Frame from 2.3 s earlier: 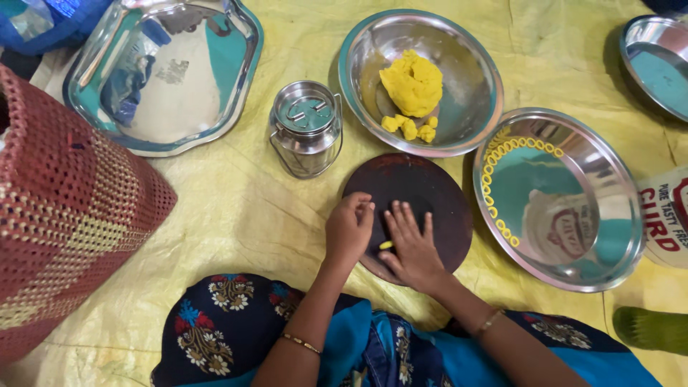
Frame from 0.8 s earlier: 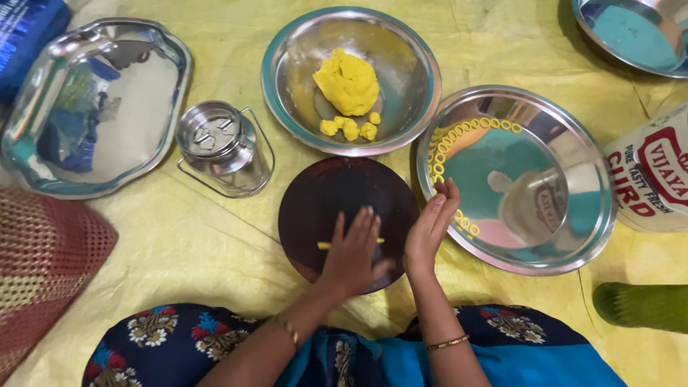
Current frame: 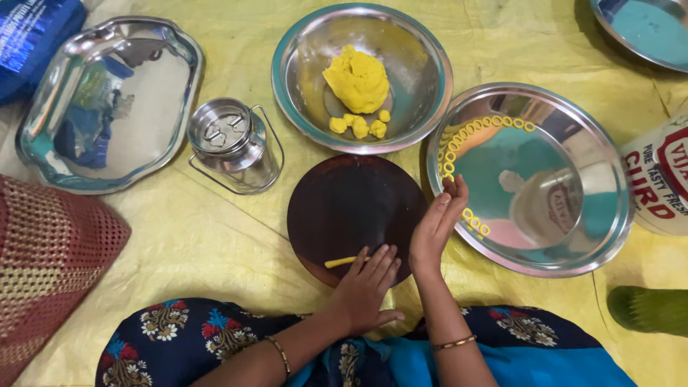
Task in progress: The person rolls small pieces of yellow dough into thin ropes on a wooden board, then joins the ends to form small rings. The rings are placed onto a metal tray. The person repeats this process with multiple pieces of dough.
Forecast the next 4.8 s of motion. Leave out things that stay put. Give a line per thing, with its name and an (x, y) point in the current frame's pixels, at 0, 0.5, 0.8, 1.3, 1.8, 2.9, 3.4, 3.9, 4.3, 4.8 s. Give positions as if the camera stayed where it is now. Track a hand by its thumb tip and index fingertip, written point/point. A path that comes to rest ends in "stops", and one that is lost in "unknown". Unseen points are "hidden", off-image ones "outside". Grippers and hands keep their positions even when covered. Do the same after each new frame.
yellow dough rope: (348, 260) (352, 206) (355, 230) (362, 236) (357, 215) (349, 216) (351, 260) (346, 215) (348, 241) (342, 235)
left hand: (405, 315)/(395, 256) (413, 197)/(396, 158) (412, 256)/(406, 206) (381, 249)/(357, 205) (373, 209)/(357, 167) (352, 189)/(334, 154) (353, 295)/(347, 245) (350, 192)/(334, 155) (359, 257)/(355, 206) (385, 234)/(364, 191)
right hand: (447, 195)/(459, 176) (440, 191)/(452, 172) (440, 192)/(449, 172) (429, 192)/(433, 175) (425, 191)/(426, 176) (415, 194)/(414, 179) (416, 196)/(420, 179) (413, 195)/(424, 177) (411, 195)/(422, 177) (419, 196)/(429, 180)

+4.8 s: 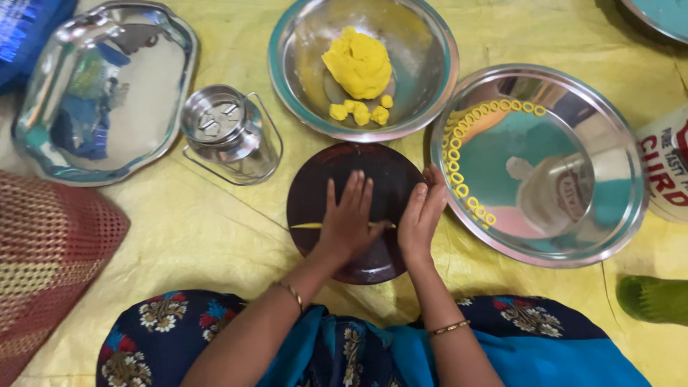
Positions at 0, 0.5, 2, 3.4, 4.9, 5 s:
yellow dough rope: (342, 225) (343, 224) (347, 212) (354, 206) (346, 220) (350, 234)
left hand: (387, 223)/(366, 179) (390, 234)/(377, 184) (382, 128)/(381, 111) (432, 192)/(415, 150) (408, 224)/(397, 175) (407, 251)/(395, 200)
right hand: (422, 184)/(433, 167) (423, 183)/(432, 164) (423, 180)/(428, 164) (470, 184)/(456, 164) (455, 177)/(446, 163) (453, 179)/(446, 162)

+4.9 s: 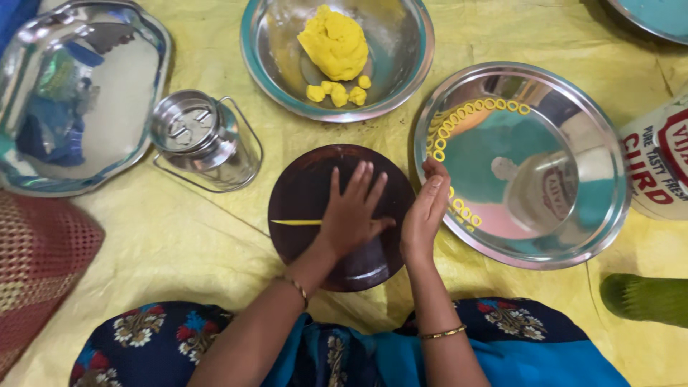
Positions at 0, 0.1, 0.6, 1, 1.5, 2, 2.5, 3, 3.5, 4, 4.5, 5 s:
yellow dough rope: (328, 223) (332, 237) (332, 234) (331, 205) (334, 254) (333, 227) (333, 226) (343, 246) (338, 208) (348, 251) (340, 207) (343, 210)
left hand: (393, 224)/(381, 175) (392, 252)/(378, 201) (366, 230)/(341, 184) (363, 176)/(342, 136) (369, 286)/(355, 231) (385, 220)/(364, 174) (386, 227)/(372, 178) (423, 260)/(402, 208) (420, 197)/(395, 153) (428, 279)/(411, 224) (423, 188)/(400, 147) (316, 218)/(317, 193)
right hand: (437, 177)/(429, 162) (436, 179)/(429, 161) (430, 178)/(425, 163) (422, 177)/(419, 161) (425, 179)/(422, 165) (426, 180)/(423, 165) (428, 178)/(424, 163) (496, 178)/(483, 156) (481, 172)/(479, 154) (473, 176)/(471, 156) (469, 174)/(466, 154) (395, 179)/(402, 164)

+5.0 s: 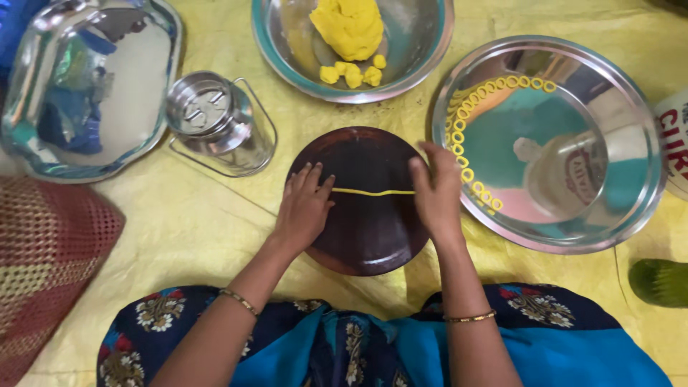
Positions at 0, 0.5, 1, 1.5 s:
yellow dough rope: (359, 192) (351, 198) (360, 201) (372, 201)
left hand: (332, 201)/(332, 176) (339, 203)/(335, 196) (345, 204)/(343, 186) (316, 180)/(317, 175)
right hand: (414, 160)/(421, 144) (351, 214)/(350, 186) (347, 209)/(348, 198) (337, 223)/(337, 198)

